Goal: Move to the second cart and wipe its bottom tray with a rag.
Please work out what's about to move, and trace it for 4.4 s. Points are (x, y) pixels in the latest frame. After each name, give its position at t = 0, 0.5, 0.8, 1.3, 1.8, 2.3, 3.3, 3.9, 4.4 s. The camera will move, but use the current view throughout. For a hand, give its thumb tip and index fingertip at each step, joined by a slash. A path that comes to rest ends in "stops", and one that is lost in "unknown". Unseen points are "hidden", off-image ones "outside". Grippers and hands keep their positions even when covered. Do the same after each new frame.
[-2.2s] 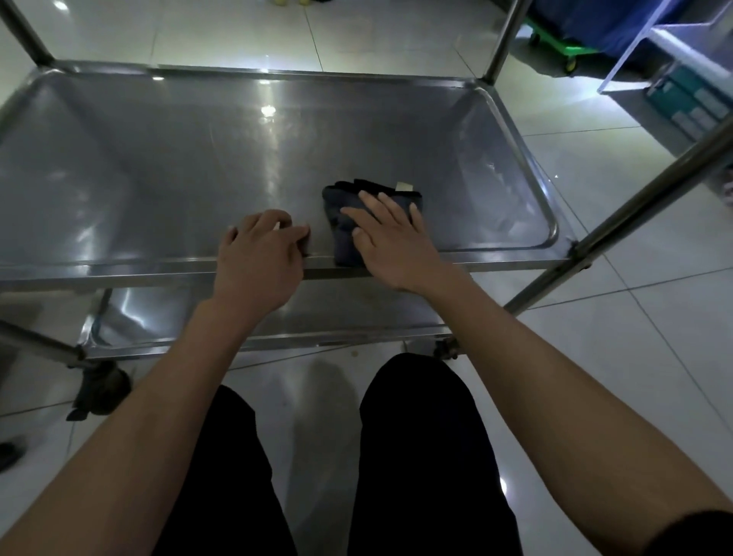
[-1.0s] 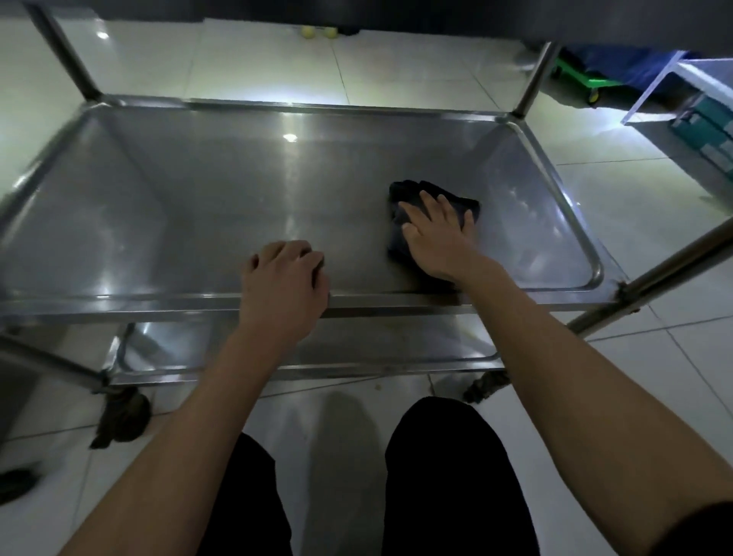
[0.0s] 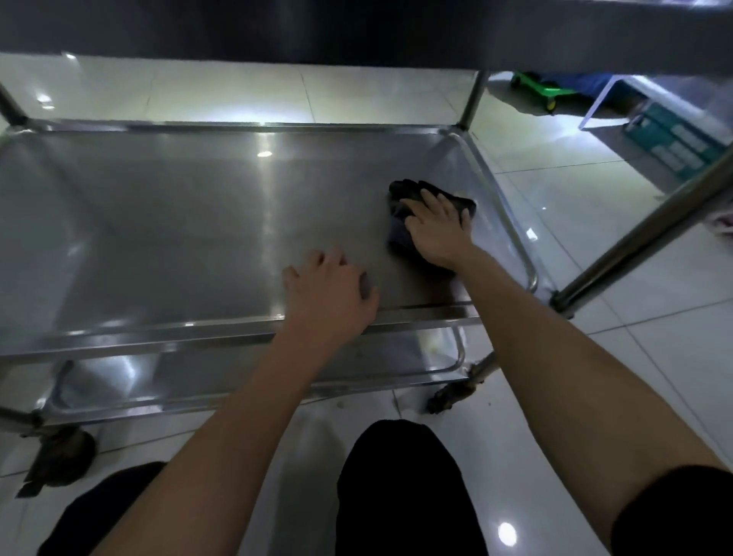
dark blue rag: (428, 221) (458, 208) (345, 203) (369, 223) (418, 269) (389, 307) (223, 363) (210, 370) (171, 371)
left hand: (375, 286)/(359, 283) (376, 281)/(361, 273) (325, 293)/(315, 295) (337, 324)/(315, 299) (344, 318)/(322, 295) (322, 326)/(317, 300) (128, 431)/(136, 414) (116, 432)/(116, 410) (85, 436)/(81, 418)
right hand: (411, 219)/(404, 204) (437, 205)/(433, 191) (323, 205)/(317, 190) (348, 227)/(339, 212) (398, 283)/(396, 260) (388, 314)/(381, 290) (240, 351)/(225, 339) (209, 395)/(197, 370) (164, 396)/(148, 375)

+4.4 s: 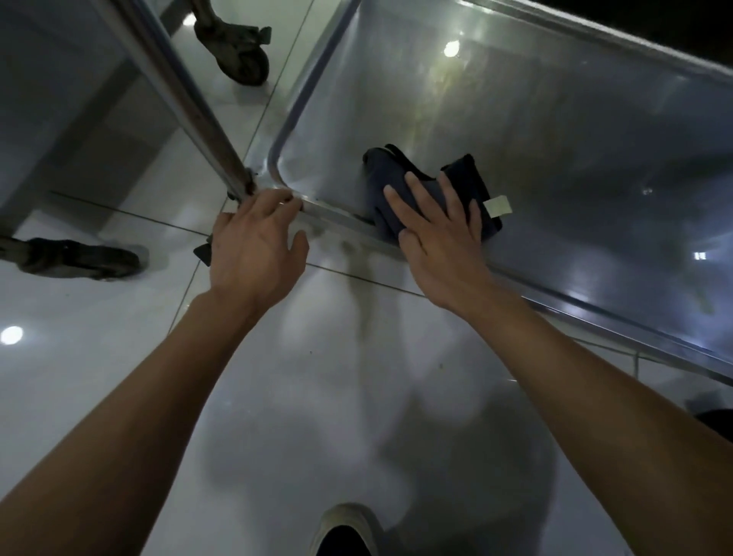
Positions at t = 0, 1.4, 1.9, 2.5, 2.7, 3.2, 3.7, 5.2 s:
dark blue rag: (426, 196) (649, 271) (601, 246) (385, 139) (338, 117) (474, 157) (622, 209) (557, 191)
left hand: (300, 231)/(296, 203) (448, 282)/(447, 266) (458, 276)/(448, 262) (334, 211)/(330, 198) (331, 212)/(330, 195) (406, 206)/(402, 201) (473, 225)/(470, 219) (452, 243)/(444, 223)
right hand: (406, 227)/(391, 186) (624, 285)/(625, 246) (580, 256)/(573, 218) (369, 163)/(348, 129) (321, 139)/(297, 109) (456, 174)/(443, 141) (597, 217)/(596, 180) (536, 208)/(523, 173)

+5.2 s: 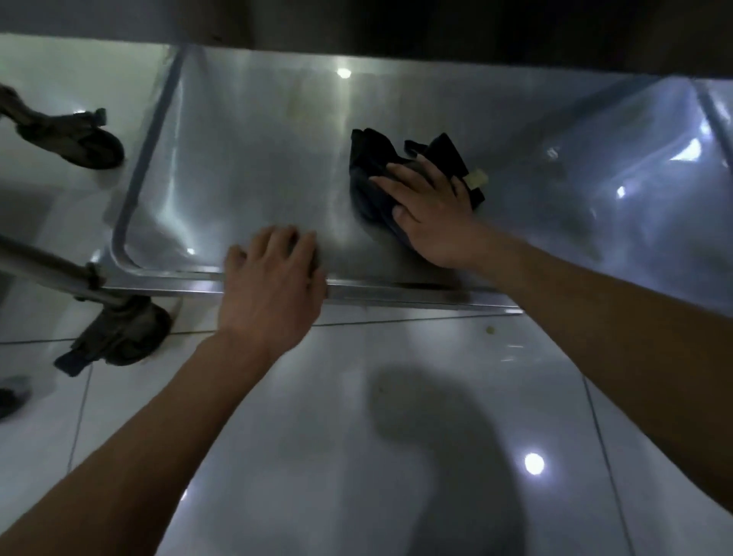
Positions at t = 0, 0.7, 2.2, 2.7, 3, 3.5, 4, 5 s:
dark blue rag: (410, 183) (491, 238) (644, 225) (556, 244) (685, 254) outside (577, 160) (686, 161)
left hand: (318, 268)/(308, 250) (419, 282)/(405, 281) (501, 285)/(472, 257) (493, 295)/(467, 260) (554, 286)/(531, 265) (531, 268)/(525, 250) (457, 230)/(450, 218) (625, 286)/(582, 257)
right hand: (397, 206)/(374, 176) (474, 269)/(453, 233) (618, 242)/(604, 204) (549, 277)/(522, 245) (673, 284)/(649, 248) (708, 264)/(700, 227) (549, 179)/(537, 144) (661, 172)/(658, 140)

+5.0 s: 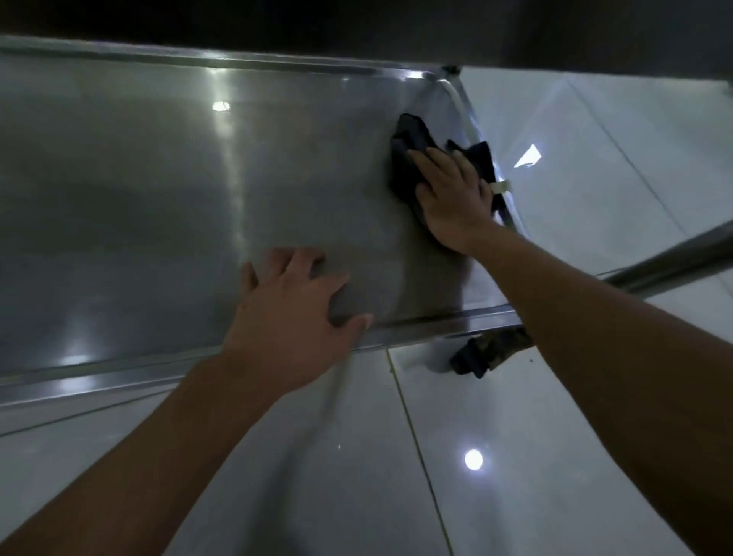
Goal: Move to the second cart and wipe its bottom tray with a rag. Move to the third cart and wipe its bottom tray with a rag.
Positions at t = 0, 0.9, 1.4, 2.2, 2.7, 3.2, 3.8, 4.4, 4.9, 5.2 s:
dark blue rag: (440, 171) (435, 292) (361, 320) hidden hidden hidden hidden hidden hidden hidden
left hand: (366, 315)/(343, 285) (364, 353)/(344, 271) (283, 363)/(275, 282) unknown
right hand: (421, 184)/(414, 152) (417, 333)/(415, 288) (382, 361)/(343, 323) unknown

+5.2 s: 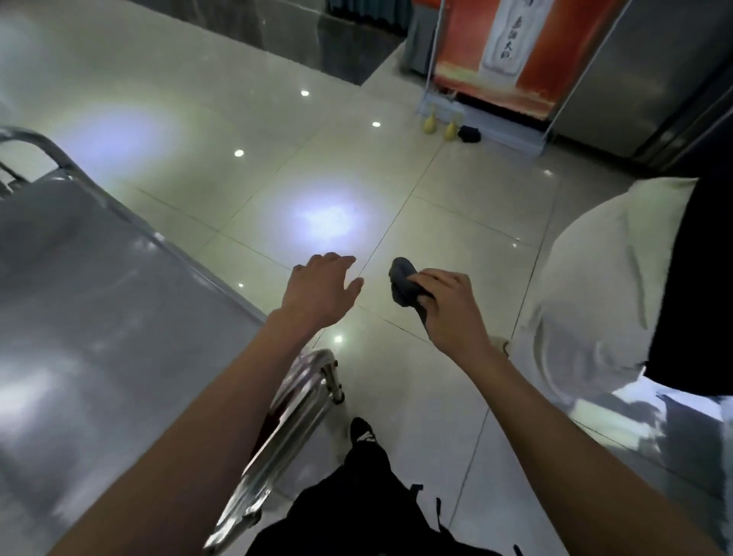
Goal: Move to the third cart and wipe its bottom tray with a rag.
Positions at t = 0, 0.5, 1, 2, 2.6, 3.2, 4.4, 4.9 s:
dark blue rag: (407, 287) (352, 193) (291, 141) (162, 158) (224, 207) (246, 259) (219, 320) (225, 325)
left hand: (359, 277)/(351, 256) (312, 206)/(300, 199) (261, 171)/(244, 174) (169, 172)/(166, 185) (260, 218)/(257, 235) (279, 270)/(272, 283) (247, 318)/(242, 325) (254, 325)/(249, 330)
right hand: (429, 299)/(412, 281) (373, 195)/(356, 187) (312, 136)/(297, 141) (168, 143)/(160, 157) (220, 195)/(218, 207) (244, 249)/(244, 258) (220, 320)/(213, 328) (236, 325)/(224, 335)

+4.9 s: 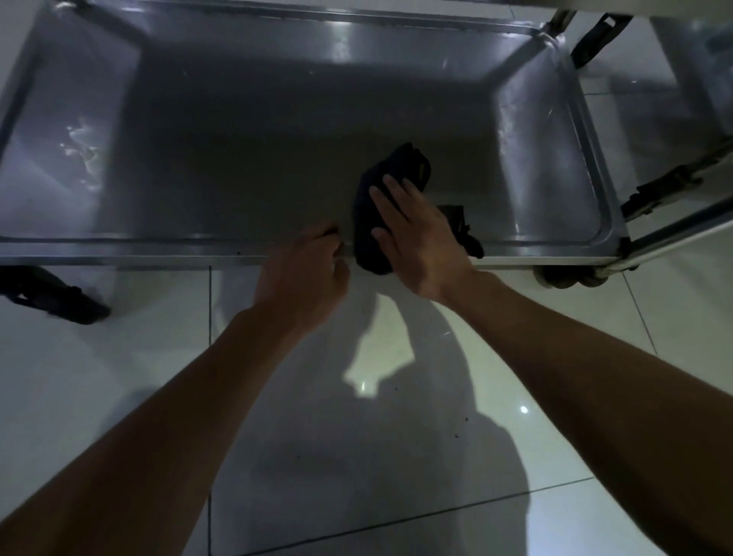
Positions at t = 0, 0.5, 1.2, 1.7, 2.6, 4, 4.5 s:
dark blue rag: (403, 210) (418, 209) (591, 208) (470, 205) (481, 196) (353, 149) (525, 146)
left hand: (335, 261)/(339, 246) (361, 260)/(354, 256) (479, 268)/(477, 251) (328, 268)/(332, 253) (401, 247)/(402, 230) (333, 223)/(327, 220) (444, 220)/(429, 220)
right hand: (378, 227)/(379, 190) (401, 219)/(400, 185) (580, 213)/(589, 183) (450, 221)/(457, 177) (469, 205)/(473, 167) (337, 152)/(333, 118) (520, 139)/(527, 110)

